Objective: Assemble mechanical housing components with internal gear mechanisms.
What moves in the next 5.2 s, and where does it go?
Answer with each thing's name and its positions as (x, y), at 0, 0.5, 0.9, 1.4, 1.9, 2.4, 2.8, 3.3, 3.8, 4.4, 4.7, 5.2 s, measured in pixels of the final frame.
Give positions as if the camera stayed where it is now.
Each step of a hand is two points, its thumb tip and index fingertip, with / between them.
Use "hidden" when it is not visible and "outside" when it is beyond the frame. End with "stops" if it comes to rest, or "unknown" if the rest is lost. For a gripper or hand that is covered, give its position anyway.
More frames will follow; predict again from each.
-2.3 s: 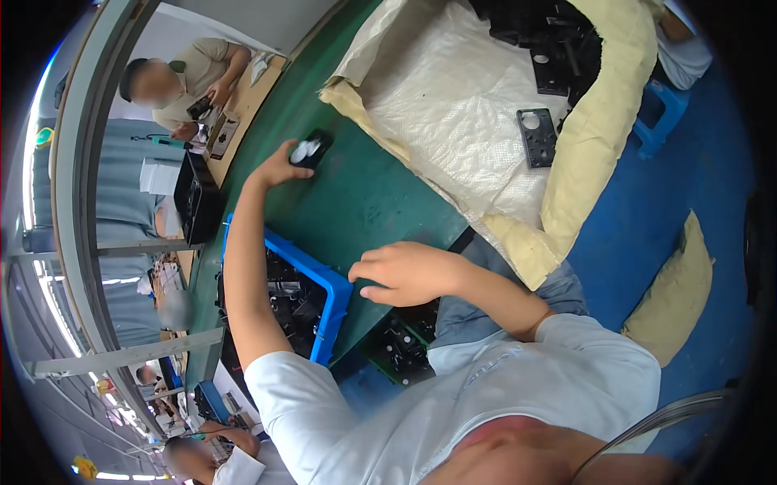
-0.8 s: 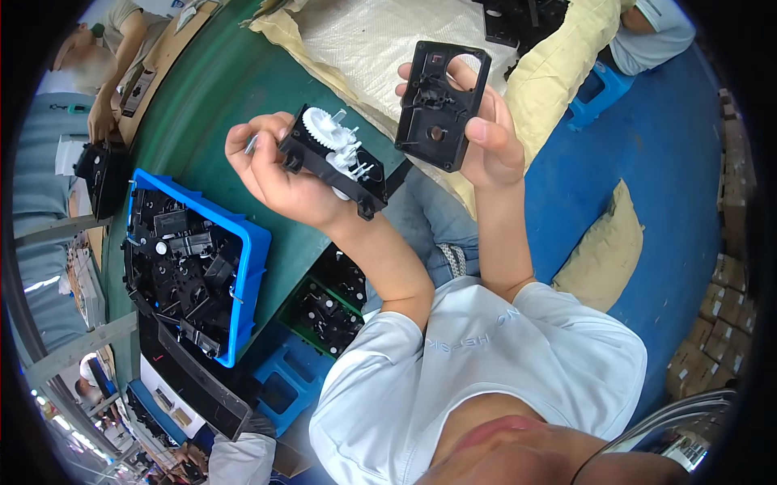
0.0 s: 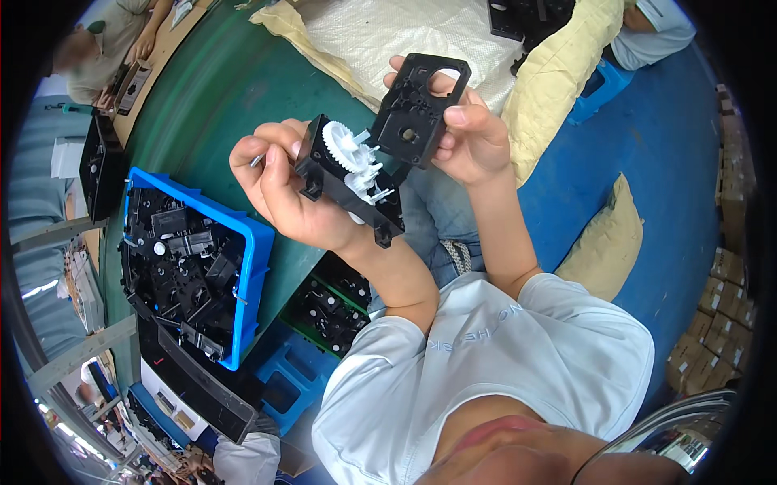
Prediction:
black housing base with white gears: (352, 178) (375, 184) (348, 185) (355, 164) (355, 155) (357, 149) (364, 140) (439, 149) (483, 102) (176, 280) (144, 265) hidden
black housing cover with round hole: (420, 109) (421, 89) (393, 103) (388, 121) (387, 123) (384, 126) (382, 123) (463, 140) (495, 89) (175, 267) (149, 263) hidden
left hand: (272, 152)/(262, 141) (294, 153)/(283, 144) (272, 159)/(261, 151) (280, 142)/(269, 135) (286, 129)/(274, 124) (293, 124)/(285, 119) (304, 117)/(298, 114) (400, 99)/(371, 78) (484, 145)/(463, 90) (197, 283)/(163, 277) (125, 238)/(105, 221) (164, 155)/(166, 152)
right hand: (450, 111)/(405, 52) (451, 95)/(430, 44) (459, 109)/(428, 63) (420, 156)/(399, 88) (409, 161)/(382, 104) (404, 155)/(376, 105) (404, 142)/(373, 84) (481, 107)/(418, 57) (544, 86)/(503, 44) (317, 171)/(289, 174) (319, 192)/(302, 195) (338, 186)/(324, 187)

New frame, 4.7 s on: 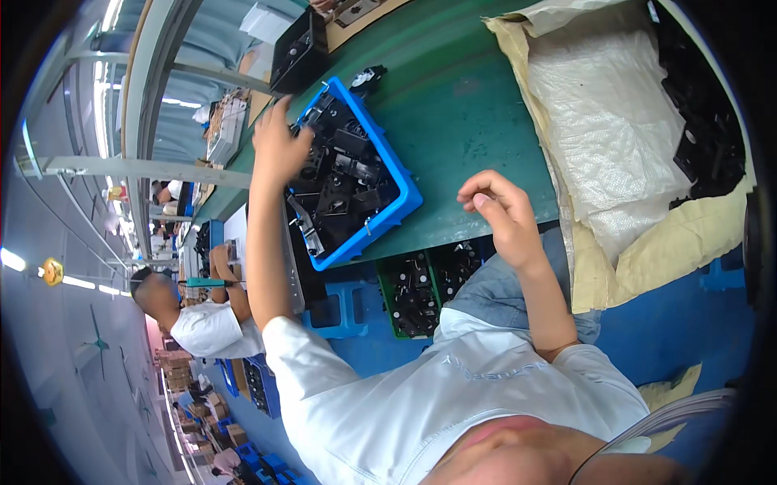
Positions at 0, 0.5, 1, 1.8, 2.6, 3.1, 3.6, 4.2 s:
black housing base with white gears: (368, 80) (367, 80) (394, 91) (456, 56) (484, 20) (480, 150) stops
black housing base with white gears: hidden hidden hidden hidden hidden (462, 37) (462, 37) (431, 85)
yellow woven sack of black covers: (625, 139) (625, 139) (625, 139) (625, 139) (648, 130) (647, 127) (651, 135) (648, 139)
left hand: (304, 128)/(292, 105) (366, 83)/(368, 80) (380, 103)/(384, 64) (425, 69)/(434, 37) (432, 2)/outside (452, 133)/(454, 119) (445, 82)/(439, 78) (429, 102)/(423, 105)
right hand: (475, 202)/(462, 196) (490, 209)/(481, 202) (474, 211)/(466, 205) (646, 232)/(650, 214) unknown

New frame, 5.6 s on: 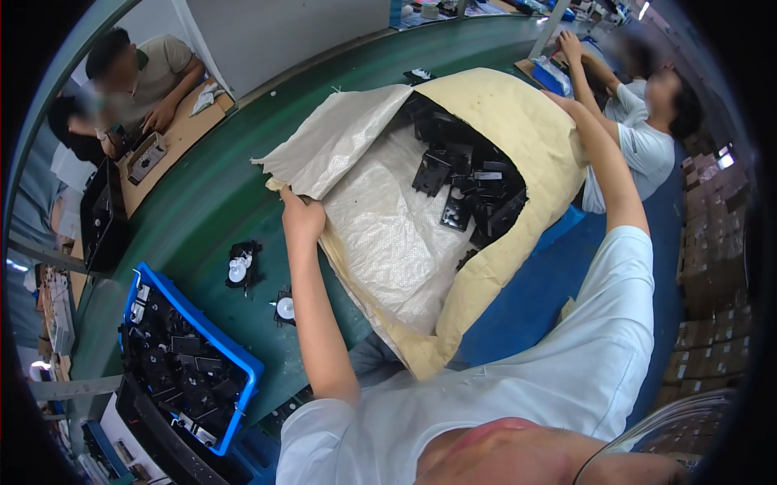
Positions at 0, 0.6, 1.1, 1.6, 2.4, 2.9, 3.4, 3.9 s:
yellow woven sack of black covers: (431, 206) (432, 204) (434, 209) (437, 216) (430, 218) (418, 224) (420, 217) (411, 223)
left hand: (309, 201)/(290, 190) (312, 215)/(290, 196) (322, 225)/(310, 210) (326, 240)/(306, 225) (452, 342)/(456, 330) (435, 327)/(432, 312) (446, 327)/(444, 313) (449, 327)/(457, 315)
right hand: (547, 9)/(550, 2) outside outside (571, 19)/(575, 12) (563, 27)/(568, 24) (574, 60)/(579, 60) (566, 62)/(571, 52) (551, 101)/(551, 84)

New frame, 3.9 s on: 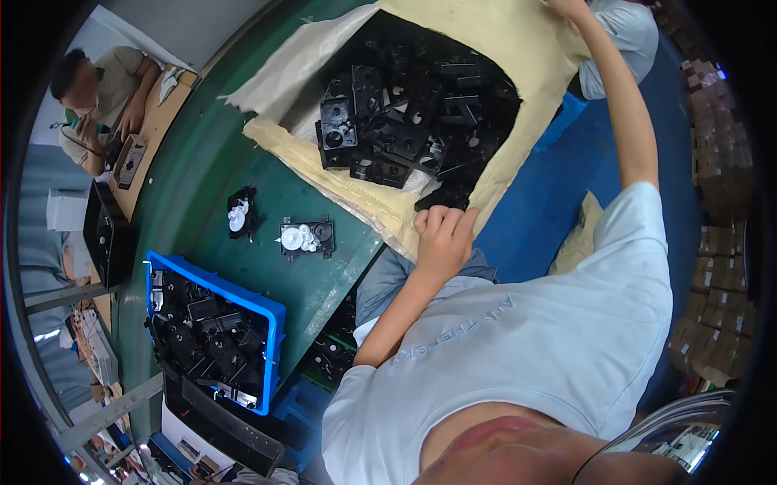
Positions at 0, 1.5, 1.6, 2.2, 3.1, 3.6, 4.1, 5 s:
black housing base with white gears: hidden (208, 117) (200, 118) (276, 120) (337, 239) (347, 241) (353, 241) (364, 240)
black housing cover with round hole: hidden hidden hidden (413, 68) (415, 217) (387, 243) stops
yellow woven sack of black covers: (413, 115) (419, 113) (417, 113) (432, 172) stops
left hand: (474, 225)/(480, 211) (205, 143)/(200, 149) (200, 145)/(196, 151) (249, 187)/(247, 181) (281, 248)/(302, 240) (303, 241)/(324, 238) unknown
right hand: outside (427, 14)/(439, 13) (421, 18)/(433, 16) (430, 99)/(434, 82) (431, 197)/(408, 158) (387, 222)/(361, 198) (383, 227)/(361, 201) (391, 211)/(357, 202)

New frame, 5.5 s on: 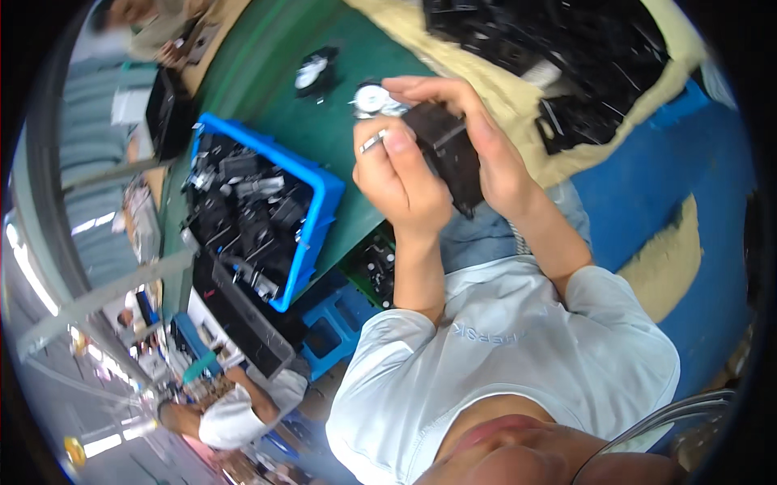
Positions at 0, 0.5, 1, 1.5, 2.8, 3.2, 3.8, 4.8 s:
black housing base with white gears: (316, 73) (316, 73) (316, 73) (316, 73) (310, 76) (311, 38) (344, 195) (384, 144)
black housing base with white gears: (437, 158) (178, 224) (199, 144) (212, 141) hidden hidden hidden hidden
black housing cover with round hole: (454, 148) (173, 220) (196, 141) (209, 137) hidden hidden hidden hidden
black housing cover with round hole: outside outside outside outside outside (456, 15) (482, 22) (415, 102)
left hand: (382, 131)/(399, 128) (135, 209)/(147, 218) (167, 131)/(176, 141) (186, 146)/(187, 156) (311, 108)/(296, 112) (274, 62)/(257, 72) (267, 180)/(270, 169) (306, 150)/(329, 144)
right hand: (459, 116)/(403, 94) (398, 188)/(376, 191) (406, 187)/(393, 186) (413, 189)/(401, 183) (455, 111)/(448, 84) (482, 34)/(483, 17) (503, 36)/outside (451, 111)/(434, 97)

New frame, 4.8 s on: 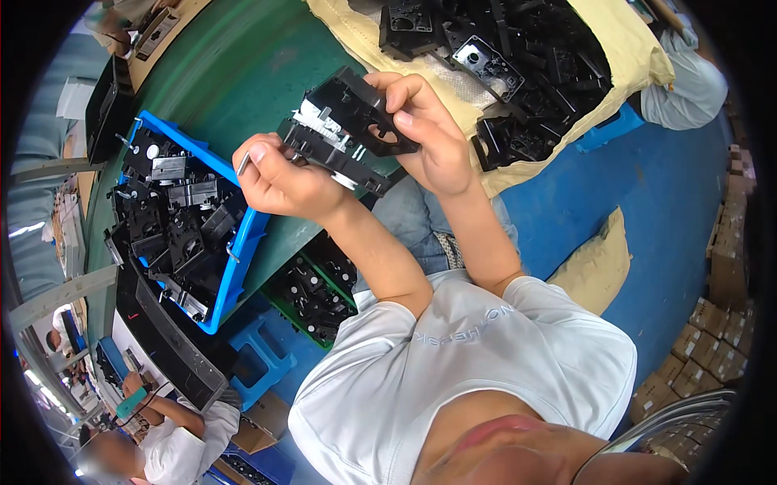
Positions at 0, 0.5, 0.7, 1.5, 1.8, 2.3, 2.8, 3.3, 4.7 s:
black housing base with white gears: (330, 148) (338, 141) (338, 138) (355, 121) (352, 122) (354, 126) (363, 127) (387, 121) (172, 336)
black housing cover with round hole: (362, 112) (359, 117) (358, 116) (369, 103) (372, 101) (378, 101) (391, 106) (399, 111) (189, 307)
left hand: (248, 150)/(272, 146) (255, 142)/(278, 138) (252, 142)/(275, 139) (273, 120)/(295, 122) (276, 118)/(298, 120) (285, 114)/(305, 114) (310, 98)/(324, 99) (333, 99)/(343, 97) (195, 357)/(173, 323)
right hand: (400, 121)/(384, 106) (385, 130)/(364, 119) (385, 127)/(363, 117) (390, 113)/(369, 102) (389, 112)/(369, 104) (402, 113)/(392, 82) (414, 114)/(404, 80) (403, 155)/(408, 79) (218, 303)/(181, 304)

